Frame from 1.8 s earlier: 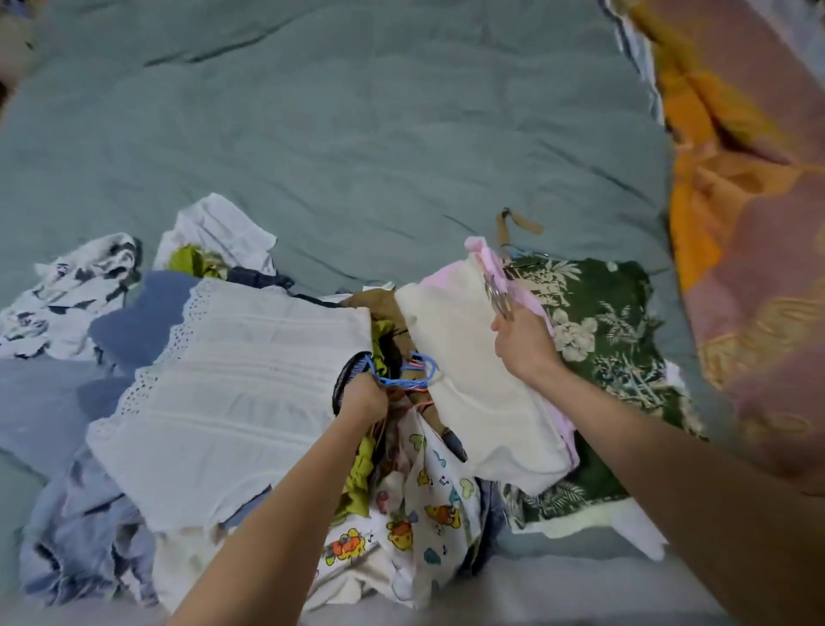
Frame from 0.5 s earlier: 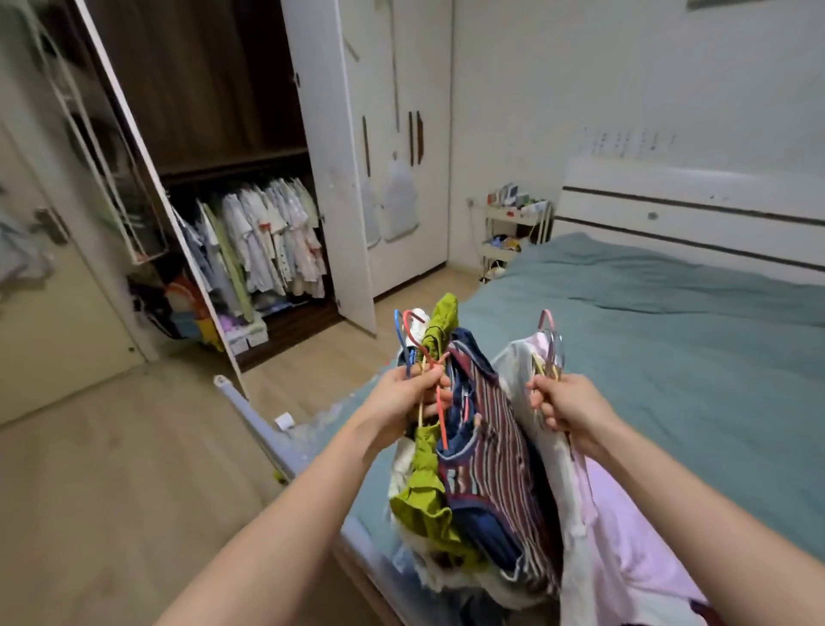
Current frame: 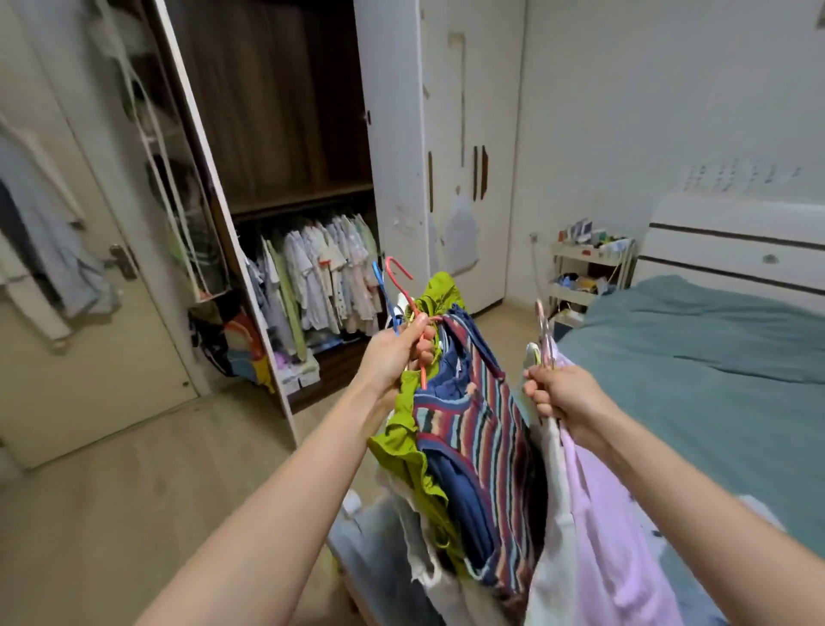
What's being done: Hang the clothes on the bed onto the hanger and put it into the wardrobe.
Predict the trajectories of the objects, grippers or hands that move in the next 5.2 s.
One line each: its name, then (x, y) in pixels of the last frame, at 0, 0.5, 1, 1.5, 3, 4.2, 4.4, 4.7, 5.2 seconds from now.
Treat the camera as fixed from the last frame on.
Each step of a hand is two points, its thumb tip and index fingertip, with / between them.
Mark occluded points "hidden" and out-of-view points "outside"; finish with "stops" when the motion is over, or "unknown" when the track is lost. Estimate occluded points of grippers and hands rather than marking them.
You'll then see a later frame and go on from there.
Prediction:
white, lime and striped clothes on hangers: (458, 458) (285, 345) (213, 392) (274, 334) (354, 236) (332, 255) (335, 260) (342, 259) (334, 264)
cream and pink shirts on hangers: (593, 529) (376, 359) (301, 377) (324, 324) (372, 225) (350, 252) (352, 255) (356, 254) (345, 260)
row of olive, lavender and red-trimmed clothes: (294, 287) (294, 287) (294, 287) (294, 287) (294, 287) (294, 287) (294, 287) (294, 287) (294, 262)
left hand: (426, 316)/(433, 327) (303, 263)/(304, 266) (253, 335)/(250, 333) (290, 290)/(290, 290) (336, 209)/(339, 208) (319, 229)/(325, 231) (321, 240)/(323, 238) (329, 241)/(333, 240) (317, 245)/(320, 246)
right hand: (533, 371)/(526, 377) (385, 287)/(379, 294) (307, 327)/(303, 335) (323, 290)/(322, 294) (367, 218)/(368, 218) (334, 240)/(334, 243) (334, 244)/(332, 246) (333, 246)/(330, 249) (326, 231)/(327, 232)

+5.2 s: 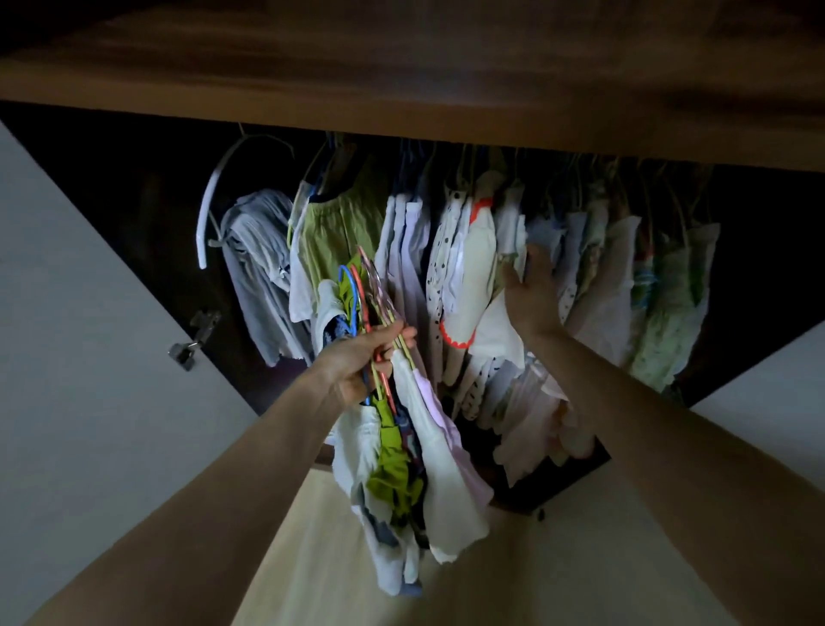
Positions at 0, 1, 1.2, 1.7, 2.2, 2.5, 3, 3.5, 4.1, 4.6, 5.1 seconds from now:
white, lime and striped clothes on hangers: (380, 465) (303, 426) (258, 437) (264, 489) (413, 542) (432, 503) (397, 372) (417, 335) (398, 332) (400, 319) (400, 368)
cream and pink shirts on hangers: (447, 465) (350, 424) (301, 431) (327, 493) (502, 606) (487, 561) (466, 367) (464, 306) (463, 288) (467, 286) (427, 340)
row of olive, lavender and red-trimmed clothes: (406, 265) (340, 246) (295, 240) (289, 268) stops
left hand: (403, 325)/(413, 335) (308, 307)/(314, 309) (266, 313)/(273, 320) (322, 353)/(324, 359) (462, 376)/(467, 393) (476, 345)/(480, 356) (444, 270)/(463, 277) (426, 226)/(445, 231) (413, 239)/(422, 252) (411, 225)/(419, 236) (414, 257)/(425, 273)
right hand: (504, 260)/(517, 255) (349, 238)/(351, 219) (299, 232)/(303, 214) (333, 346)/(329, 369) (450, 438)/(480, 449) (467, 408)/(492, 408) (496, 282)/(501, 290) (490, 241)/(496, 247) (484, 207)/(490, 207) (503, 203)/(491, 208) (394, 304)/(410, 320)

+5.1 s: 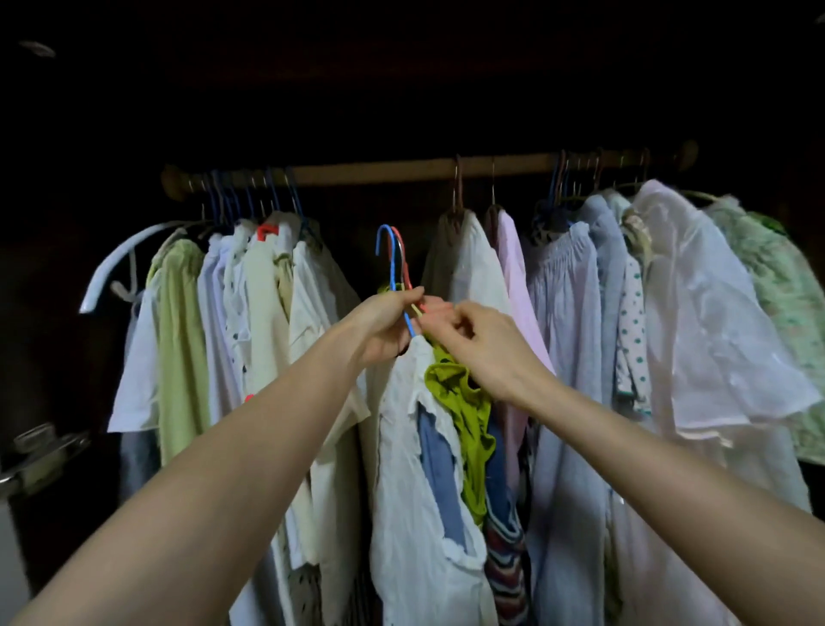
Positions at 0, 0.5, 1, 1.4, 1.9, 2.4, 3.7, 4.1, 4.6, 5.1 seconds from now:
white, lime and striped clothes on hangers: (438, 478) (428, 529) (410, 535) (397, 419) (412, 382) (407, 401) (356, 408) (365, 404) (337, 437) (325, 386)
cream and pink shirts on hangers: (487, 297) (487, 297) (487, 297) (487, 297) (487, 297) (487, 297) (487, 357) (495, 358) (406, 393) (385, 358)
row of olive, lavender and red-trimmed clothes: (239, 348) (239, 348) (239, 348) (241, 372) (245, 366) (248, 375) (222, 362) (222, 362) (218, 376) (224, 378)
left hand: (426, 294)/(446, 306) (427, 345)/(444, 340) (396, 318)/(416, 321) (328, 326)/(340, 317) (312, 310)/(306, 255) (315, 312)/(307, 256) (419, 274)/(409, 238) (416, 285)/(413, 254) (320, 306)/(295, 251) (316, 322)/(298, 270)
right hand: (420, 317)/(448, 345) (411, 420)/(462, 379) (404, 378)/(421, 368) (421, 262)/(435, 254) (412, 237)/(432, 229) (410, 267)/(423, 237) (484, 253)/(544, 210) (502, 251)/(511, 254) (332, 281)/(336, 293) (329, 295)/(352, 258)

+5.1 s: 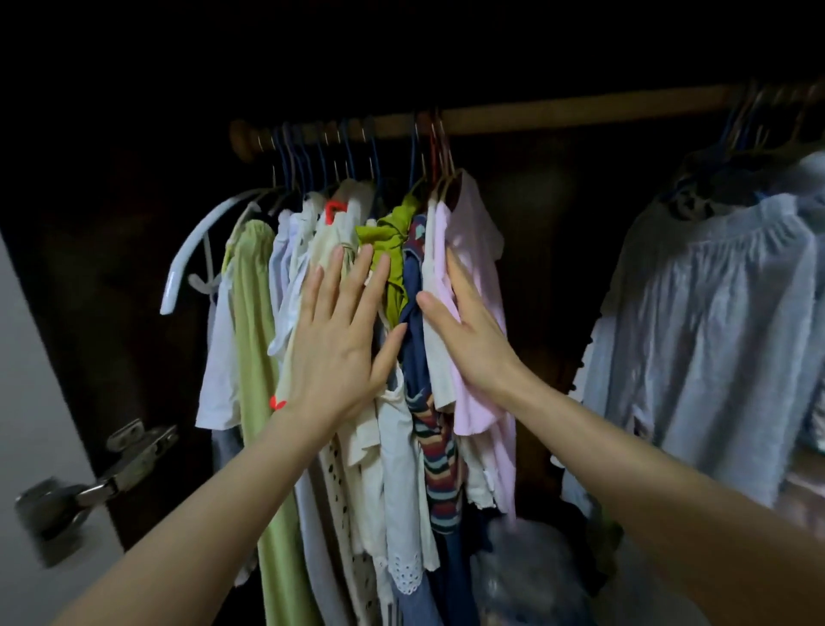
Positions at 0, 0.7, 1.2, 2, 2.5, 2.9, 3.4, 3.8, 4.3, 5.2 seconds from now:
cream and pink shirts on hangers: (470, 348) (483, 376) (483, 376) hidden hidden hidden hidden hidden hidden hidden
left hand: (401, 319)/(382, 255) outside unknown
right hand: (419, 289)/(444, 239) (387, 281)/(410, 248) unknown

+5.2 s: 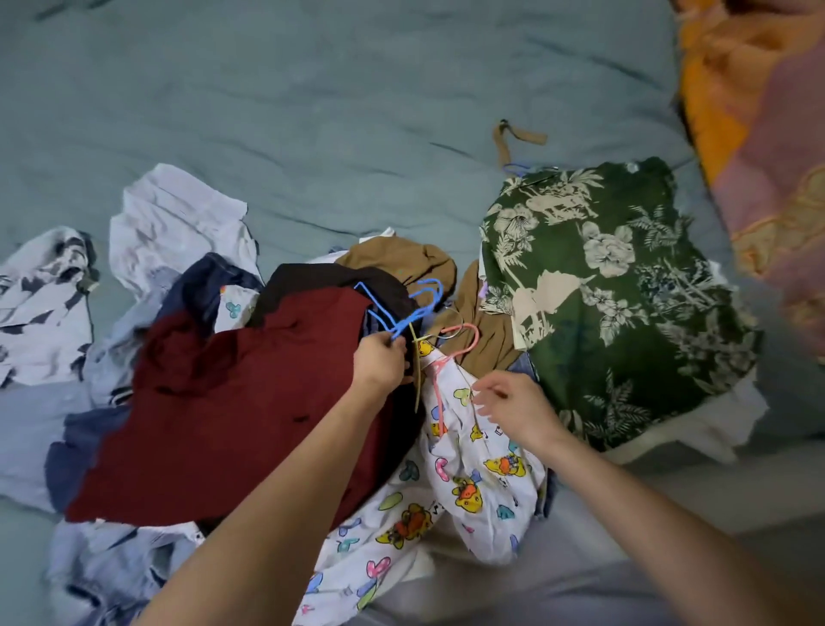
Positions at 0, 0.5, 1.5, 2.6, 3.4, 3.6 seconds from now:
maroon and black clothes on hangers: (251, 413) (224, 425) (135, 376) (240, 420) (255, 420) (288, 385)
white cartoon-print garment on pink hanger: (445, 484) (445, 484) (359, 371) (374, 429) (321, 494) (378, 417)
left hand: (399, 338)/(409, 346) (329, 321)/(347, 325) outside (51, 232)/(70, 214) (191, 212)/(174, 192) (239, 143)/(246, 139)
right hand: (482, 391)/(471, 393) (462, 388)/(451, 387) outside (310, 109)/(336, 201) (206, 336)/(220, 321) (390, 274)/(388, 287)

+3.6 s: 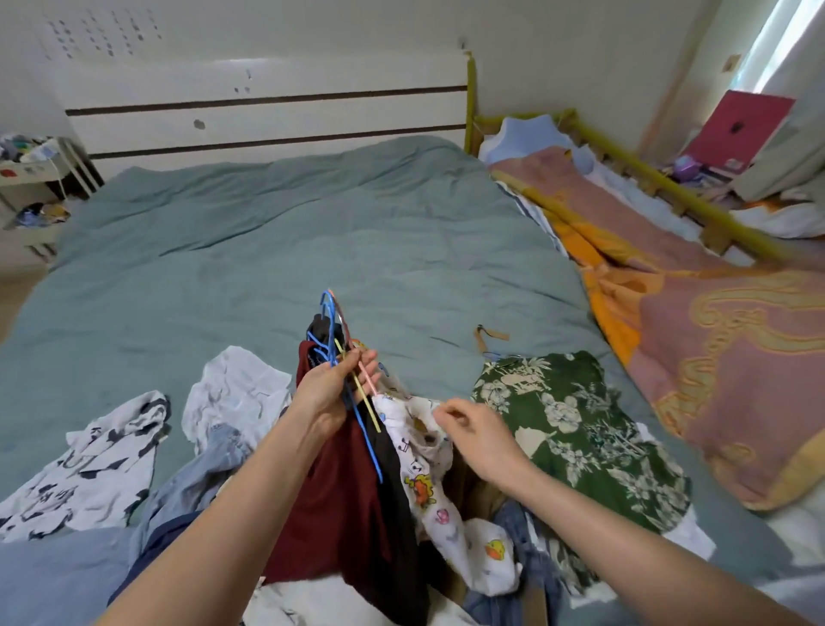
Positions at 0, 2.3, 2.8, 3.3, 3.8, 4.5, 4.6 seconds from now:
maroon and black clothes on hangers: (346, 503) (408, 418) (399, 405) stops
white cartoon-print garment on pink hanger: (432, 490) (515, 406) (504, 388) stops
green floral and pale shirts on hangers: (586, 439) (616, 468) (571, 446) stops
left hand: (361, 351)/(369, 350) (477, 354)/(482, 351) (468, 360)/(473, 357) stops
right hand: (434, 414)/(431, 422) (639, 342)/(636, 346) (513, 376)/(514, 376) (518, 377)/(523, 372) (531, 366)/(527, 367) (526, 363)/(522, 369) (530, 354)/(521, 358)

